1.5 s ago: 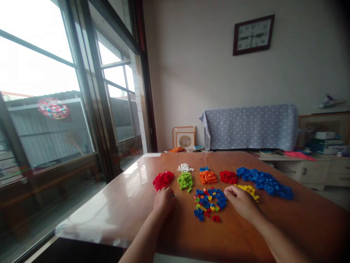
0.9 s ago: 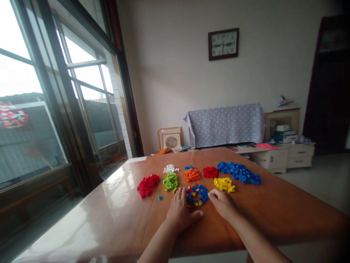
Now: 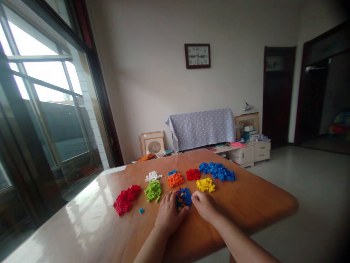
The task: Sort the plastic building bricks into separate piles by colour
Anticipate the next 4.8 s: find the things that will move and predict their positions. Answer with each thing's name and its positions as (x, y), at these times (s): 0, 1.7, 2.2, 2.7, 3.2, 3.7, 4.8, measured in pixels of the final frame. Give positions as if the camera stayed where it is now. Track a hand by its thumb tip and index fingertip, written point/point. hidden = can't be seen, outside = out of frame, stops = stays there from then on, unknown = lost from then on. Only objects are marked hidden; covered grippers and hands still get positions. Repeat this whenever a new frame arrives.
heap of mixed-colour bricks: (184, 198) (183, 197) (183, 197) (183, 198) (181, 205) (180, 207) (184, 205)
left hand: (186, 208)/(177, 193) (185, 205)/(176, 193) (185, 205)/(177, 193) (186, 208)/(177, 192) (189, 214)/(178, 192) (187, 212)/(179, 195) (192, 216)/(183, 197)
right hand: (194, 197)/(194, 202) (228, 183)/(226, 181) unknown

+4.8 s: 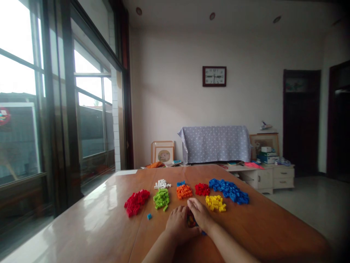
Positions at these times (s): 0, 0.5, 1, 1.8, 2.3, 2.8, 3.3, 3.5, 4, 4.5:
heap of mixed-colour bricks: (192, 219) (194, 223) (190, 222) (191, 221) (184, 222) (185, 223) (191, 220) stops
left hand: (201, 231)/(192, 210) (190, 209)/(189, 208) (172, 198)/(176, 200) (195, 243)/(180, 209) (191, 240)/(182, 211) (192, 239)/(182, 210) (193, 238)/(181, 210) (191, 234)/(181, 209) (174, 216)/(175, 209) (179, 228)/(180, 215)
right hand: (190, 201)/(187, 202) (192, 199)/(189, 203) (199, 197)/(194, 198) (194, 201)/(194, 200) (186, 222)/(189, 223) (188, 215)/(188, 218) (220, 209)/(220, 211) (225, 207)/(223, 206) (223, 209)/(222, 207) (212, 214)/(211, 216)

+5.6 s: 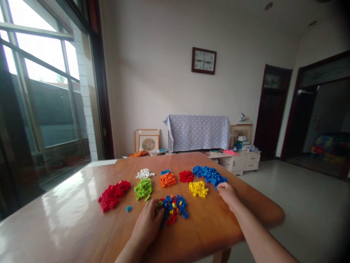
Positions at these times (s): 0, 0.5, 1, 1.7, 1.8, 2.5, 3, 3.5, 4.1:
small blue brick: hidden hidden hidden hidden hidden hidden hidden (187, 199) (211, 177)
left hand: (162, 208)/(161, 202) (161, 205)/(159, 200) (161, 191)/(160, 194) (164, 188)/(164, 192) (165, 188)/(165, 191) (165, 189)/(165, 190) (170, 199)/(171, 194) (170, 199)/(171, 194) (170, 196)/(170, 192)
right hand: (217, 187)/(217, 189) (219, 177)/(218, 177) (221, 179)/(220, 179) (221, 178)/(220, 177) (221, 178)/(219, 176) (214, 177)/(213, 177) (185, 203)/(186, 203) (189, 200)/(188, 199) (210, 177)/(211, 177)

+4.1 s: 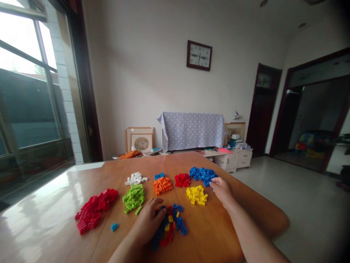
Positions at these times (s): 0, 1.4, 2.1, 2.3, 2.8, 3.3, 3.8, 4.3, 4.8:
heap of mixed-colour bricks: (171, 224) (169, 222) (181, 219) (176, 220) stops
small blue brick: hidden hidden hidden hidden hidden hidden (194, 210) (199, 194) (182, 190)
small blue round brick: hidden hidden hidden hidden hidden hidden hidden (203, 201) (179, 193)
left hand: (165, 208)/(165, 202) (183, 247)/(173, 206) (185, 228)/(177, 203) (173, 207)/(172, 201) (172, 205)/(173, 203) (175, 205)/(175, 206) (169, 201)/(169, 202) (167, 200)/(168, 200) (178, 187)/(178, 191)
right hand: (210, 182)/(210, 181) (174, 214)/(169, 209) (187, 199)/(183, 193) (191, 198)/(188, 197) (187, 223)/(189, 221) (197, 231)/(191, 224) (195, 213)/(193, 210) (201, 194)/(198, 192) (184, 192)/(181, 190)

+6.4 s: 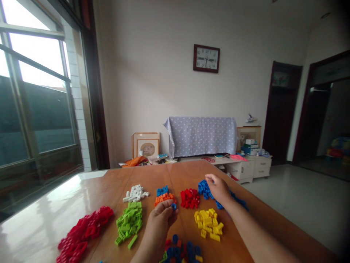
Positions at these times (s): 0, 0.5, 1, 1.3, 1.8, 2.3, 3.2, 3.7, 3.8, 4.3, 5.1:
small blue round brick: (174, 207) (179, 209) (214, 188) hidden hidden hidden hidden hidden hidden hidden hidden
small blue brick: hidden hidden hidden hidden hidden hidden (191, 215) (215, 188) (215, 188) hidden hidden
small blue brick: hidden hidden hidden hidden hidden hidden hidden (175, 216) (175, 216) (180, 213) (214, 187)
left hand: (175, 207)/(173, 204) (179, 209)/(175, 204) (168, 202)/(165, 200) (160, 200)/(158, 199) (159, 201)/(158, 200) (173, 236)/(178, 229) (170, 234)/(175, 229) (174, 217)/(174, 215) (174, 216)/(174, 215) (183, 213)/(177, 215) (176, 206)/(172, 209)
right hand: (207, 180)/(204, 177) (181, 214)/(178, 211) (212, 186)/(211, 185) (215, 189)/(214, 186) (194, 202)/(191, 205) (200, 246)/(194, 241) (194, 215)/(193, 213) (215, 186)/(215, 189) (215, 186)/(214, 187) (187, 211)/(183, 206) (212, 189)/(210, 186)

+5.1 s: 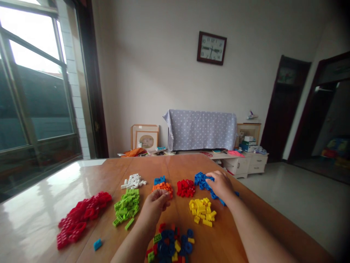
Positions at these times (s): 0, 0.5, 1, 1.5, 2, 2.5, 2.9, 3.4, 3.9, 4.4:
small blue brick: hidden hidden hidden hidden (189, 206) (217, 179) hidden hidden hidden hidden
small red brick: hidden hidden hidden hidden hidden hidden hidden (175, 212) (176, 208) (180, 187)
left hand: (172, 193)/(168, 196) (168, 191)/(164, 195) (171, 214)/(173, 212) (172, 229)/(178, 229) (170, 230)/(175, 227) (168, 221)/(173, 218) (169, 217)/(172, 217) (174, 214)/(174, 215) (174, 213)/(174, 211) (156, 194)/(153, 195)
right hand: (208, 180)/(206, 177) (215, 177)/(213, 173) (191, 213)/(189, 214) (196, 232)/(191, 234) (193, 207)/(191, 204) (217, 179)/(216, 180) (205, 178)/(203, 180) (181, 215)/(179, 214) (177, 212)/(178, 213) (182, 189)/(180, 190)

